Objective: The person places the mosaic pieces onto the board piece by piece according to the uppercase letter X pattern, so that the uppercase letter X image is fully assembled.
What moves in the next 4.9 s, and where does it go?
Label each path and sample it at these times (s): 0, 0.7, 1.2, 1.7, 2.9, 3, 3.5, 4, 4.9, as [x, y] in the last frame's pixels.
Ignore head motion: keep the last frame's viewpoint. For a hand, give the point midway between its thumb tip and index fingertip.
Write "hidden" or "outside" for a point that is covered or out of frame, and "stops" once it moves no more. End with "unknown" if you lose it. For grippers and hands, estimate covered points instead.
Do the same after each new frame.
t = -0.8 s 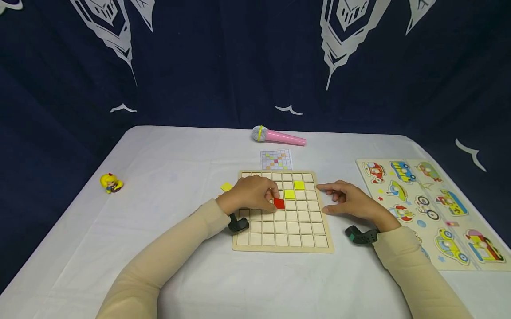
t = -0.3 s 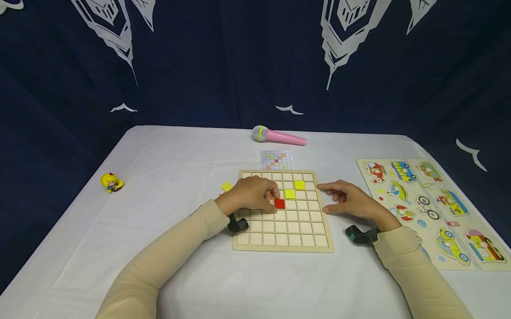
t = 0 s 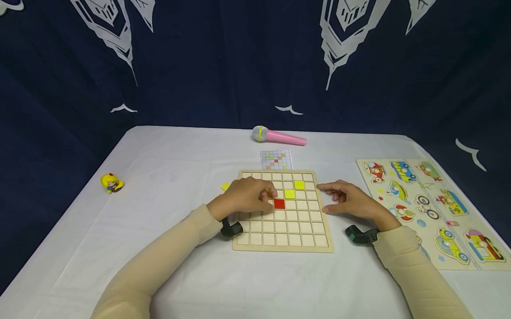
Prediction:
yellow square tile: [226, 187] [226, 187] [226, 187] [226, 187] [224, 185] [225, 183] [237, 184] [253, 201] [267, 214]
left hand: [278, 204] [257, 194] [242, 182] [230, 182] [226, 187] [227, 186] [239, 188] [254, 203] [267, 215]

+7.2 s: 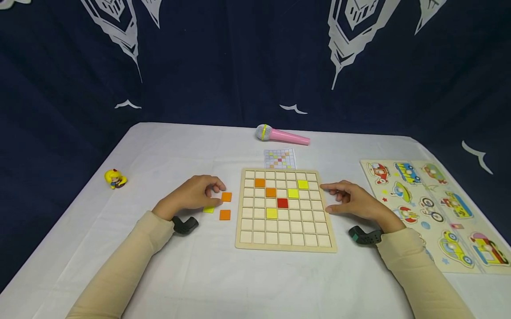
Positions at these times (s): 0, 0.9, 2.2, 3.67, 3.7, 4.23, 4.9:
orange square tile: [226, 197] [229, 195] [264, 204] [296, 214] stops
left hand: [227, 197] [229, 197] [263, 204] [295, 214] [296, 214] [292, 211] [257, 198]

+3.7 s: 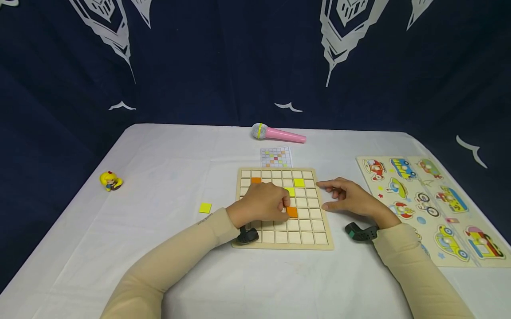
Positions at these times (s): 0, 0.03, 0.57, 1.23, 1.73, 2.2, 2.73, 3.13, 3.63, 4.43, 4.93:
yellow square tile: [205, 207] [205, 207] [205, 207] [205, 207] [205, 207] [205, 207] [205, 207] [209, 203] [222, 202] [245, 215] [253, 222]
left hand: [291, 212] [292, 212] [288, 210] [253, 197] [219, 198] [211, 204] [208, 209] [211, 206] [224, 206] [247, 219] [254, 224]

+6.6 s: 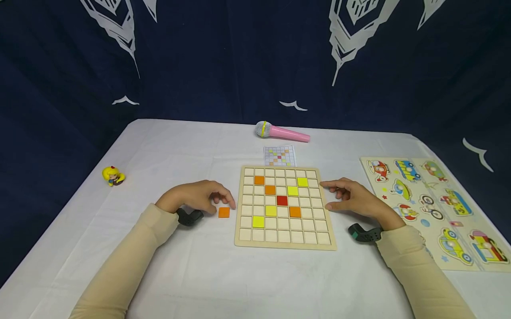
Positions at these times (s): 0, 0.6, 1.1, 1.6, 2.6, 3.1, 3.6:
orange square tile: [224, 213] [225, 211] [232, 203] [250, 199] [296, 217] [306, 222] hidden
left hand: [227, 210] [226, 211] [232, 205] [249, 202] [297, 218] [306, 223] unknown

